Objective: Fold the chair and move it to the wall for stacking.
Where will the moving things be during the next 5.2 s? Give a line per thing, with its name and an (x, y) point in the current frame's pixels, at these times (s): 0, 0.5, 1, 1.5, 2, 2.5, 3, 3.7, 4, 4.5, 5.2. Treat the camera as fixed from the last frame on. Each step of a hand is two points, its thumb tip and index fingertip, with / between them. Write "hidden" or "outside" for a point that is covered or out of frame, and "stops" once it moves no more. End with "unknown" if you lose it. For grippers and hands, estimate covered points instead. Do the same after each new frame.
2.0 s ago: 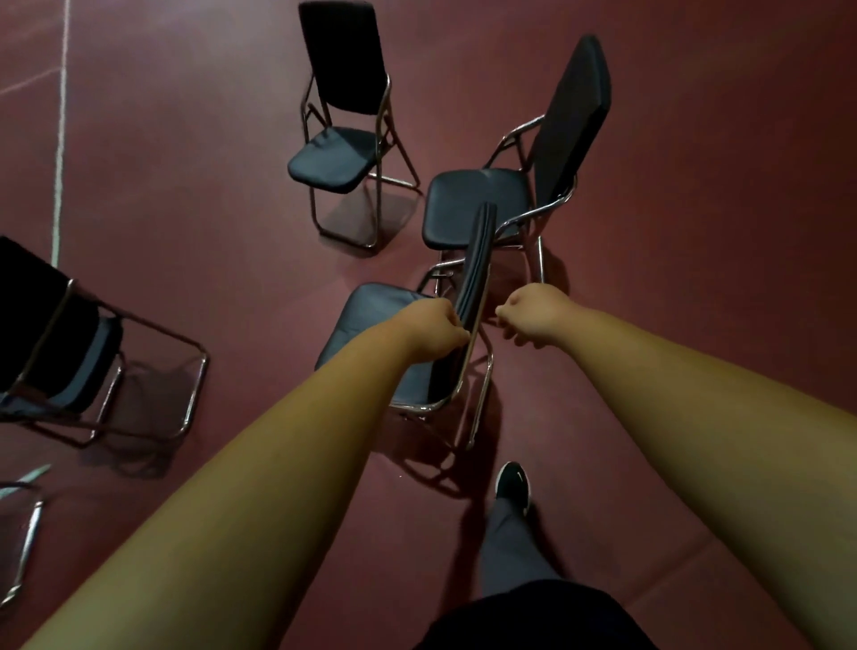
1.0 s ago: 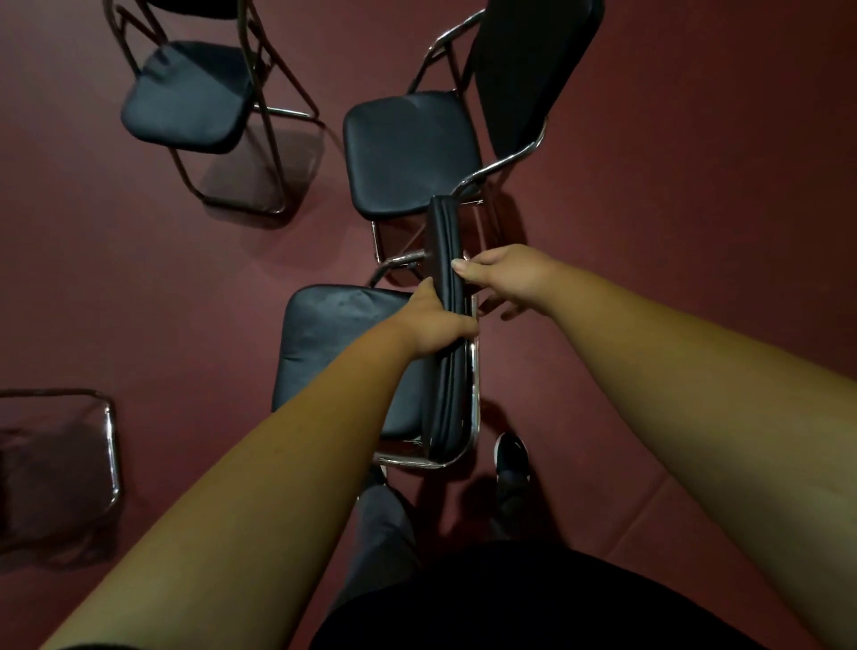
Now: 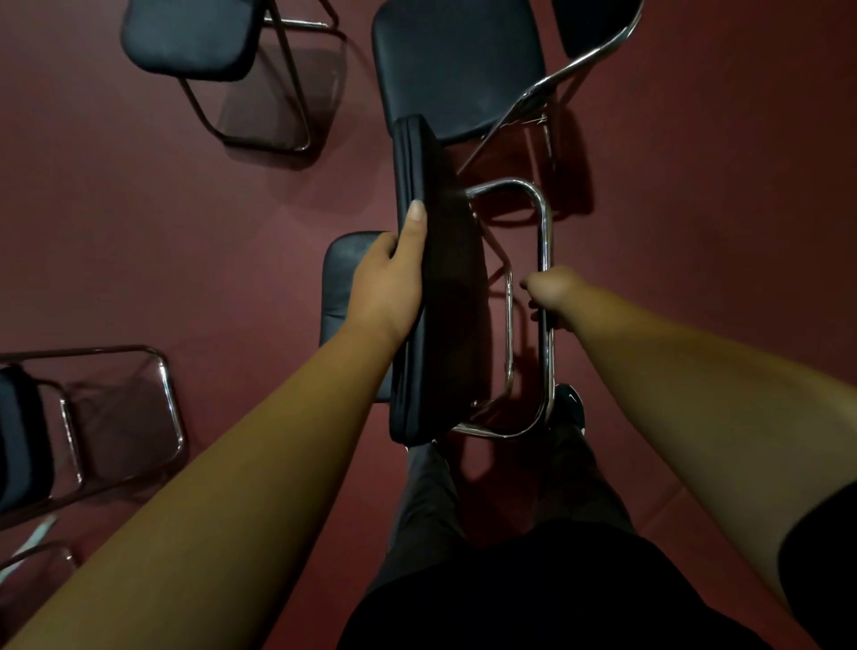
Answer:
black padded folding chair: (435, 311) (392, 321) (398, 328) (542, 327) (680, 305) (702, 296) (770, 280) (790, 271) (781, 292) (839, 426) outside
left hand: (418, 205)/(438, 256) (396, 219)/(405, 245) (402, 227)/(447, 254) (585, 226)/(588, 236) (673, 236)/(661, 222) (611, 275)/(572, 256) (685, 232)/(671, 229) (822, 158)/outside (814, 218)/outside outside outside
right hand: (526, 287)/(533, 294) (427, 223)/(449, 268) (409, 185)/(430, 240) (646, 150)/(613, 225) (815, 143)/(775, 226) (851, 144)/(803, 232) outside/(847, 212) outside/(854, 192) (825, 303)/outside outside outside

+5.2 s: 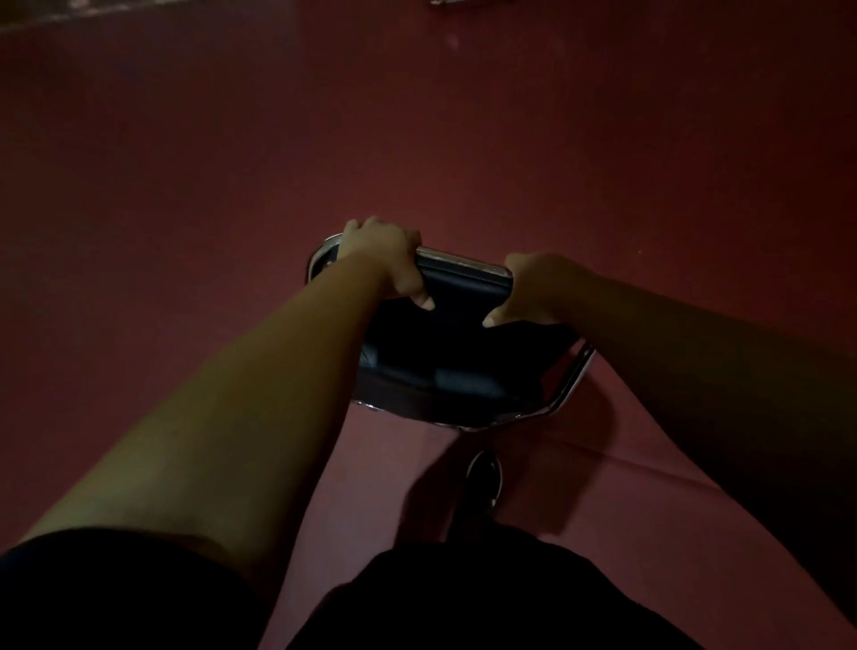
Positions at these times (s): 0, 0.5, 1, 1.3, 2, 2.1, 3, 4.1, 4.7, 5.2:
black padded folding chair: (453, 348) (517, 279) (429, 216) (439, 190) (629, 1) outside outside outside outside outside
left hand: (435, 307)/(410, 263) (517, 228)/(501, 181) (410, 164)/(392, 136) (410, 148)/(397, 119) outside outside outside outside outside outside
right hand: (482, 328)/(506, 275) (553, 258)/(588, 223) (448, 178)/(475, 145) (454, 149)/(475, 123) outside outside outside outside outside outside

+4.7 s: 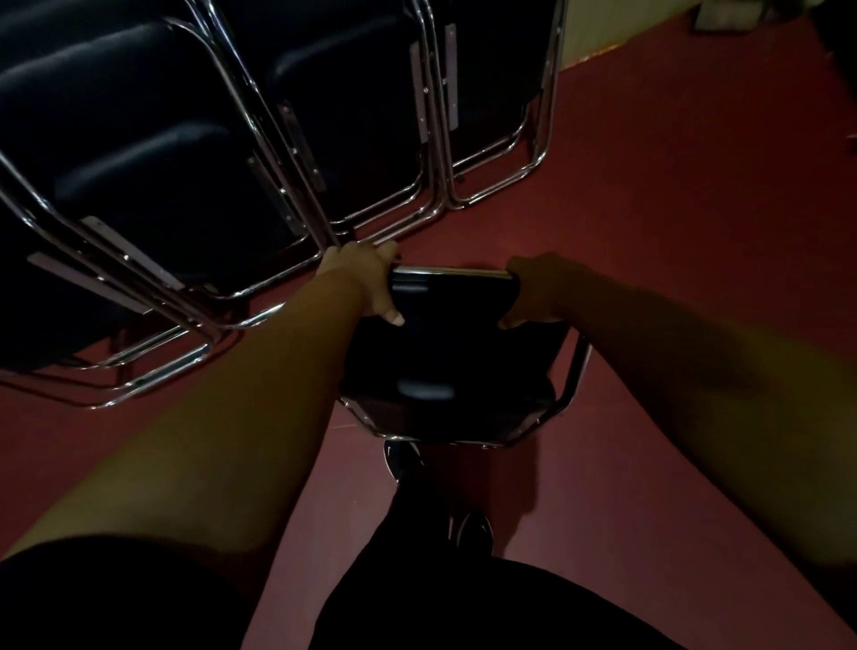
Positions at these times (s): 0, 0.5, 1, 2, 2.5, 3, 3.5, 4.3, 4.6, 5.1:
black padded folding chair: (453, 362) (362, 309) (397, 209) (353, 34) (355, 32) outside (370, 1) hidden hidden hidden
left hand: (406, 327)/(394, 259) (304, 288)/(272, 244) (352, 190)/(317, 187) (308, 11)/outside (307, 14)/outside outside (199, 54)/(192, 78) outside outside outside
right hand: (508, 332)/(505, 281) (381, 255)/(381, 216) (413, 151)/(394, 126) outside outside outside (189, 8)/(209, 2) outside outside outside

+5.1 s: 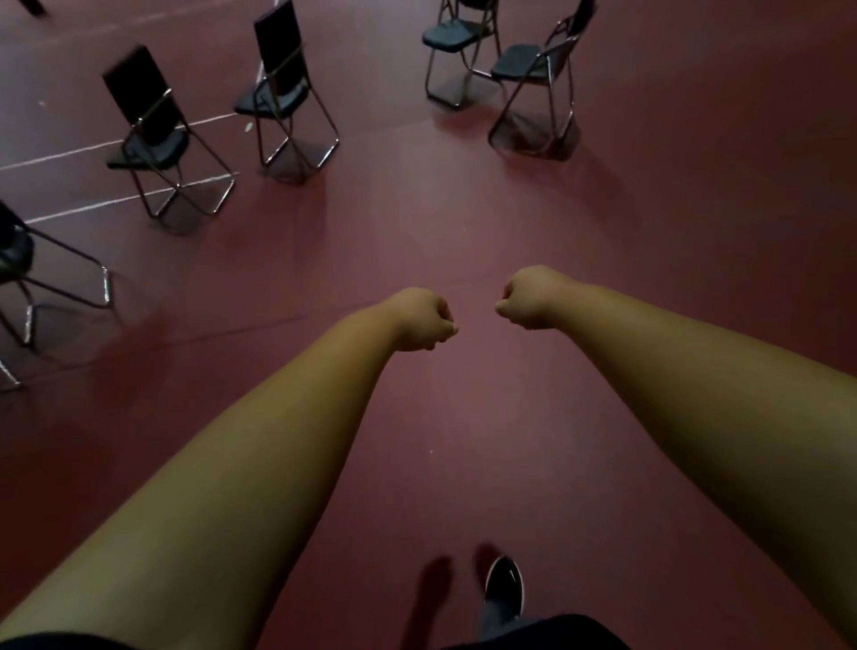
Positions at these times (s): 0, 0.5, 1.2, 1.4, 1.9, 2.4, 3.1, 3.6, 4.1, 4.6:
black padded folding chair: (538, 63) (538, 63) (538, 63) (538, 63) (538, 63) (538, 63) (538, 63) (538, 63) (538, 63) (566, 64)
left hand: (449, 328)/(444, 335) (398, 204)/(396, 212) (453, 86)/(450, 95) (480, 62)/(476, 71) (513, 12)/(509, 22) outside outside outside outside outside
right hand: (504, 303)/(519, 318) (429, 174)/(444, 182) (479, 73)/(489, 89) (511, 55)/(516, 70) (539, 10)/(541, 23) outside outside outside outside outside

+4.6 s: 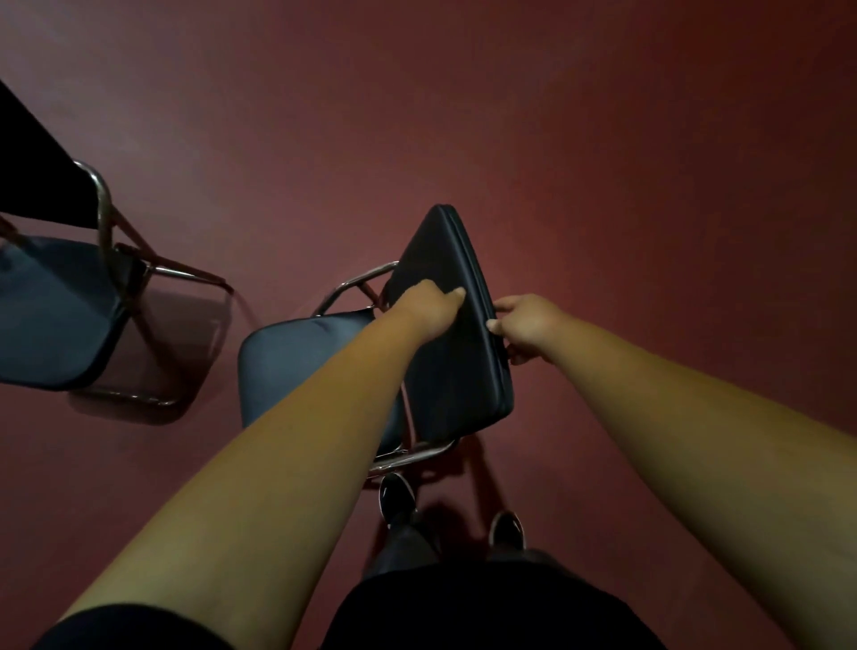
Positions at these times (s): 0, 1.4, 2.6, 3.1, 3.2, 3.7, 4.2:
black padded folding chair: (402, 355) (345, 363) (335, 362) (311, 365) (305, 367) (315, 373) (421, 344)
left hand: (463, 288)/(442, 309) (346, 253)/(352, 286) (313, 301)/(331, 308) unknown
right hand: (492, 327)/(491, 307) (421, 340)/(432, 342) (316, 279)/(335, 314) (275, 284)/(316, 312) (260, 287)/(313, 310) (284, 284)/(321, 315) (470, 240)/(464, 278)

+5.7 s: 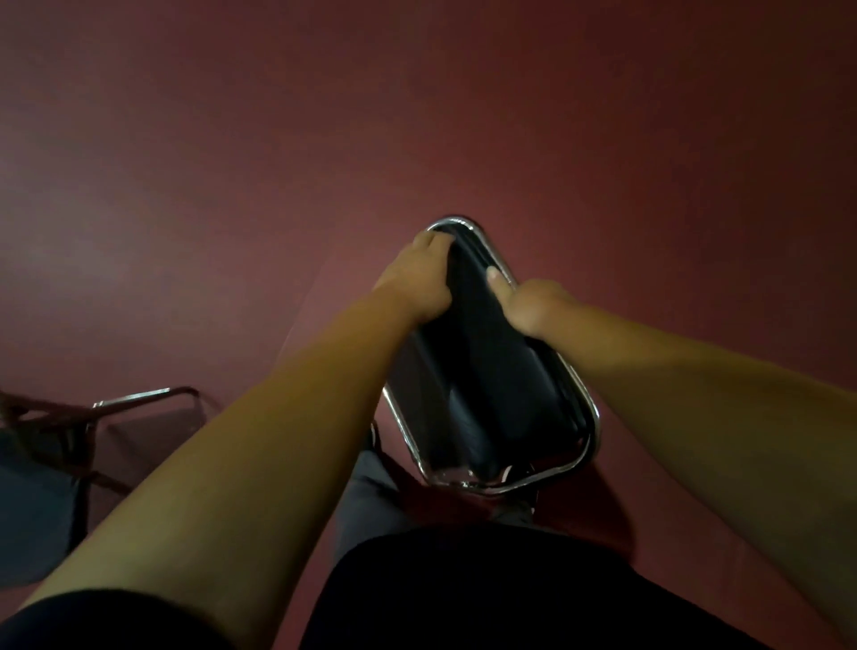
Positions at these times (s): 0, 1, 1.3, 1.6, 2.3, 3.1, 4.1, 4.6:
black padded folding chair: (479, 369) (496, 419) (584, 497) outside outside outside outside outside
left hand: (435, 288)/(447, 242) (512, 362)/(546, 335) (617, 450)/(652, 422) (853, 640)/outside outside outside outside outside
right hand: (490, 270)/(526, 302) (534, 440)/(588, 447) (624, 529)/(673, 532) outside outside outside outside outside

